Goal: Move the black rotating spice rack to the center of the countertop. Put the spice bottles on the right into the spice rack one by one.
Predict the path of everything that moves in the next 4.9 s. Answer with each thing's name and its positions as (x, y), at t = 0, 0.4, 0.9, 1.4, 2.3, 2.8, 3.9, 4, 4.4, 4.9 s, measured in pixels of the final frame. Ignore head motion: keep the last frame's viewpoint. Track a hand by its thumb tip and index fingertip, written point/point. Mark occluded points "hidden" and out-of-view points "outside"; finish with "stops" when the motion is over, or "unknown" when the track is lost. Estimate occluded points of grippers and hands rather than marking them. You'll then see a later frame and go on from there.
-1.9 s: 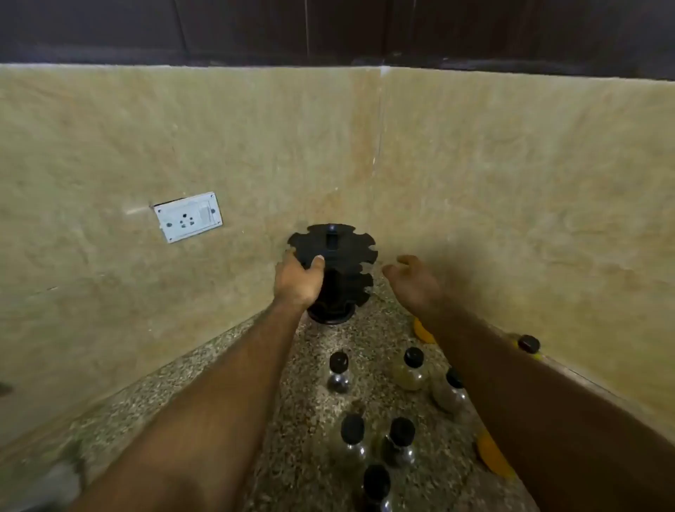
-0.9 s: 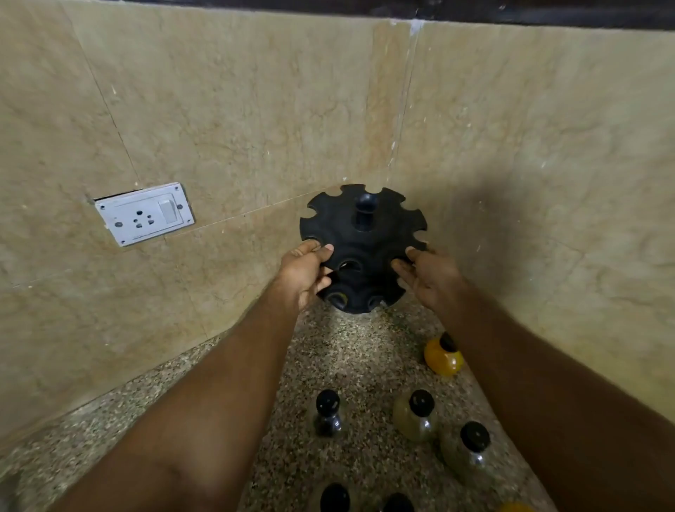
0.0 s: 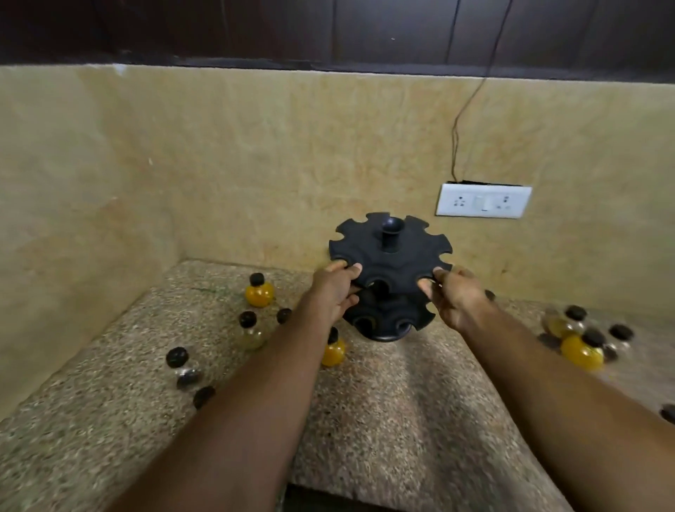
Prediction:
black rotating spice rack: (388, 269) (418, 312) (422, 299) (418, 299) (418, 299) (424, 298) (431, 296) stops
round bottle of tan spice: hidden (542, 351) (542, 351) (542, 351) (533, 351) (463, 362) (402, 373) stops
round bottle of pale green spice: (667, 414) (667, 414) (667, 414) (667, 414) (667, 414) (667, 414) (667, 414) (667, 414) (667, 414) (623, 406)
left hand: (359, 267)/(356, 263) (394, 313)/(389, 306) (410, 296)/(407, 293) (503, 381)/(481, 358) (515, 377)/(483, 356) (445, 352)/(453, 361) (477, 383)/(488, 394) (495, 392)/(503, 400) (569, 452)/(547, 397) (562, 406)/(545, 384)
right hand: (430, 272)/(435, 266) (463, 322)/(463, 314) (466, 304)/(465, 302) (531, 359)/(531, 356) (536, 348)/(543, 334) (477, 360)/(477, 341) (485, 381)/(492, 357) (510, 390)/(519, 367) (598, 417)/(622, 411) (604, 411)/(618, 400)

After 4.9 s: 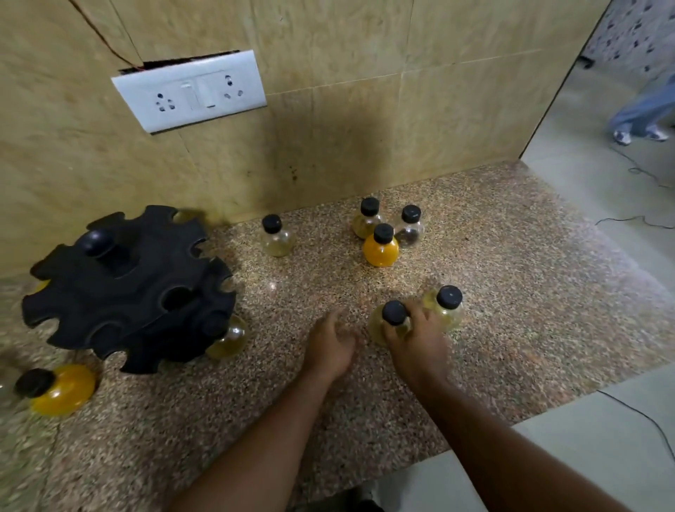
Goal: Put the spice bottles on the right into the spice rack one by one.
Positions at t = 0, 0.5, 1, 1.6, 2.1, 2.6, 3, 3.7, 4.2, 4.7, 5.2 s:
round bottle of pale green spice: (389, 322) (308, 299) (228, 334) (223, 329) (208, 346) stops
round bottle of pale green spice: (444, 308) (444, 308) (444, 308) (444, 308) (444, 308) (464, 294) (466, 284) (357, 282) (263, 296) (228, 322) (227, 327)
left hand: (354, 329)/(342, 307) (243, 299)/(261, 296) (201, 342)/(218, 343) (218, 351)/(224, 348) (370, 327)/(359, 309) (416, 353)/(388, 305) (415, 353)/(393, 297) (299, 279)/(297, 285) (218, 311)/(247, 306) (192, 341)/(213, 343) (204, 345)/(215, 342)
right hand: (385, 323)/(399, 302) (299, 306)/(306, 281) (230, 341)/(221, 316) (230, 335)/(234, 305) (382, 324)/(392, 314) (445, 297)/(476, 288) (456, 280)/(485, 268) (349, 284)/(358, 261) (258, 305)/(253, 278) (222, 328)/(210, 296) (211, 331)/(211, 292)

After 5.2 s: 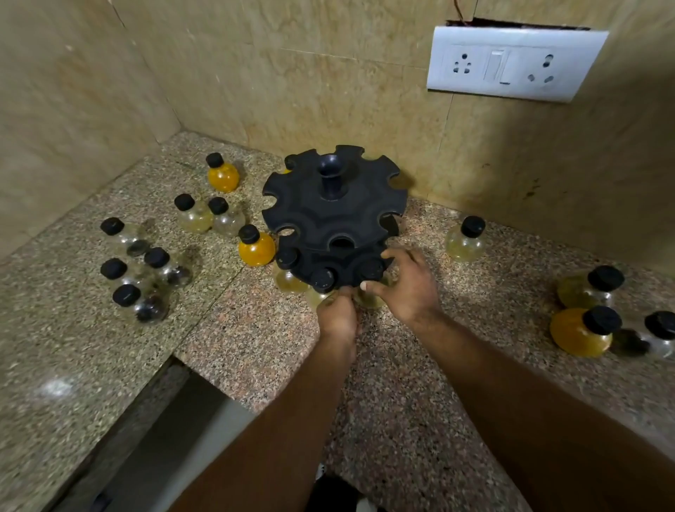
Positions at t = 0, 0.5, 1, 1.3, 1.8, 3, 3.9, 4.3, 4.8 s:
round bottle of pale green spice: (370, 285) (289, 289) stops
round bottle of orange spice: (583, 330) (583, 330) (579, 329) (557, 321) (454, 284) (368, 281) (324, 293) stops
clear bottle of dark spice: (644, 337) (644, 337) (644, 337) (644, 337) (644, 337) (644, 337) (644, 337) (644, 334) (559, 313)
left hand: (351, 290)/(359, 295) (475, 327)/(470, 329) (523, 376)/(524, 321) (528, 359)/(525, 314) (399, 253)/(418, 263) (379, 300)/(395, 314) (582, 389)/(577, 330) (575, 395)/(579, 331) (472, 265)/(482, 280)
right hand: (363, 284)/(383, 254) (515, 320)/(536, 316) (574, 325)/(616, 319) (557, 316)/(592, 310) (460, 289)/(474, 263) (387, 290)/(396, 264) (642, 335)/outside (637, 324)/outside (547, 311)/(576, 299)

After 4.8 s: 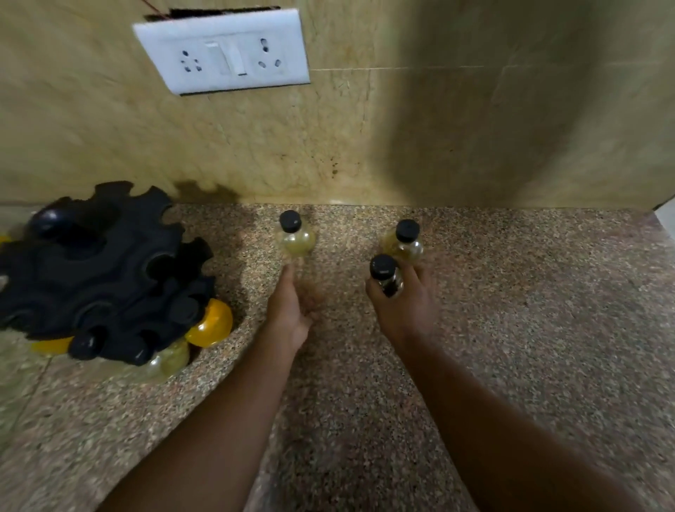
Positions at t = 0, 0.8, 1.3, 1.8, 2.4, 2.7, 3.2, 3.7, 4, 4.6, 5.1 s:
black rotating spice rack: (100, 272) (111, 269) (118, 267) (115, 273) (115, 273) (115, 273) (115, 273) (115, 273) (107, 272) (101, 275) (90, 274)
clear bottle of dark spice: (385, 277) (233, 315) (228, 305) (229, 309) (197, 334) stops
round bottle of olive-brown spice: (403, 242) (403, 242) (403, 242) (403, 242) (403, 242) (403, 242) (396, 247) (299, 277) (234, 308) (181, 336) (188, 333)
left hand: (292, 263)/(312, 271) (149, 341)/(175, 341) (156, 343)/(172, 350) (207, 337)/(225, 348) (361, 295)/(349, 274) (388, 310)/(372, 256) (384, 306)/(371, 265) (229, 267)/(247, 270) (180, 319)/(201, 320) (150, 349)/(154, 365) (233, 341)/(248, 345)
right hand: (368, 282)/(389, 261) (195, 347)/(192, 309) (176, 336)/(184, 295) (191, 319)/(210, 277) (373, 262)/(400, 250) (397, 239)/(440, 223) (385, 243)/(410, 231) (288, 279)/(300, 262) (217, 315)/(228, 288) (158, 340)/(179, 305) (225, 318)/(239, 284)

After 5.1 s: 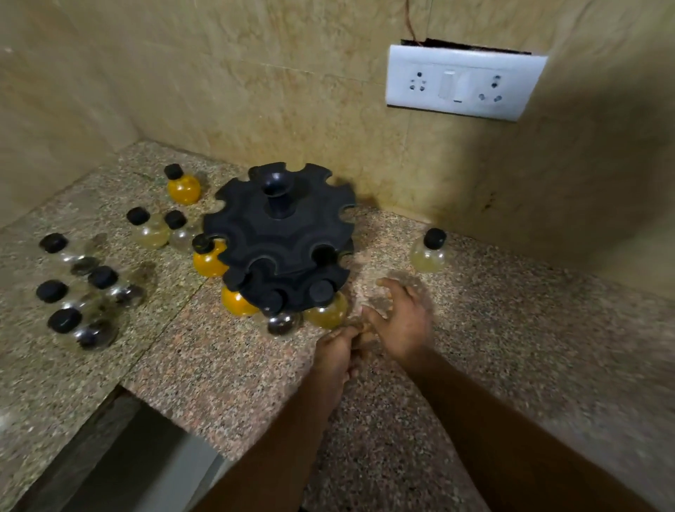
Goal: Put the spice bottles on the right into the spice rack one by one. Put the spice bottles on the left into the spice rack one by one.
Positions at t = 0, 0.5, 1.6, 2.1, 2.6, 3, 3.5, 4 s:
black rotating spice rack: (283, 232) (283, 232) (280, 233) (283, 231) (284, 228) (320, 226) stops
round bottle of pale yellow spice: (429, 251) (427, 254) (408, 286) (329, 309) (326, 303) (324, 305) (271, 282) (271, 282)
left hand: (359, 327)/(371, 336) (439, 265)/(414, 236) (362, 271)/(368, 279) (295, 303)/(312, 307) (295, 304)/(301, 320) (295, 293)/(302, 303) (233, 300)/(239, 301) (198, 259)/(178, 230)
right hand: (364, 305)/(380, 279) (432, 306)/(466, 284) (396, 289)/(411, 267) (319, 317)/(328, 283) (306, 309)/(322, 273) (308, 313)/(344, 277) (246, 345)/(257, 330) (179, 339)/(212, 296)

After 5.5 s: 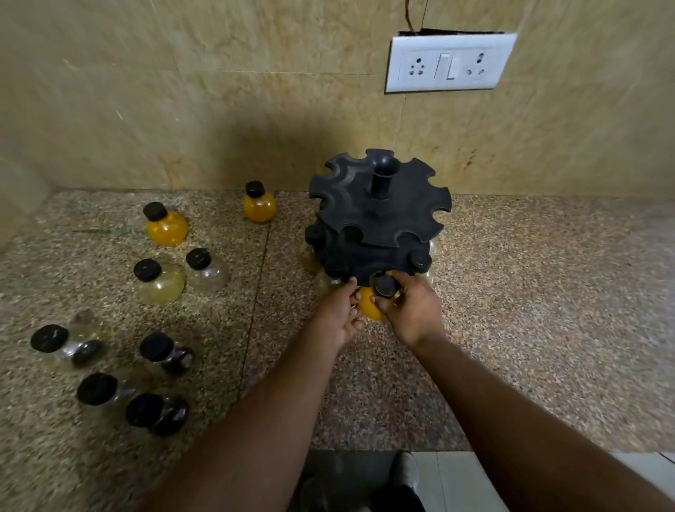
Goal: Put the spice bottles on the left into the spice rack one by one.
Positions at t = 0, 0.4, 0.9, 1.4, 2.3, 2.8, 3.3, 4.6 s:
black rotating spice rack: (378, 214) (376, 213) (378, 214) (378, 214) (378, 214) (378, 214) (380, 196) (380, 214)
clear bottle of dark spice: (157, 413) (157, 413) (157, 413) (157, 413) (175, 399) (292, 315) (357, 251) (321, 231)
left hand: (355, 282)/(359, 293) (356, 286)/(361, 292) (339, 310)/(348, 316) (236, 391)/(241, 388) (191, 390)/(161, 393) (303, 318)/(281, 303) (365, 249)/(349, 221) (224, 351)/(221, 352)
right hand: (376, 300)/(387, 275) (372, 290)/(389, 267) (343, 320)/(366, 302) (262, 401)/(272, 355) (222, 410)/(239, 362) (326, 295)/(332, 289) (389, 229)/(389, 242) (268, 336)/(271, 329)

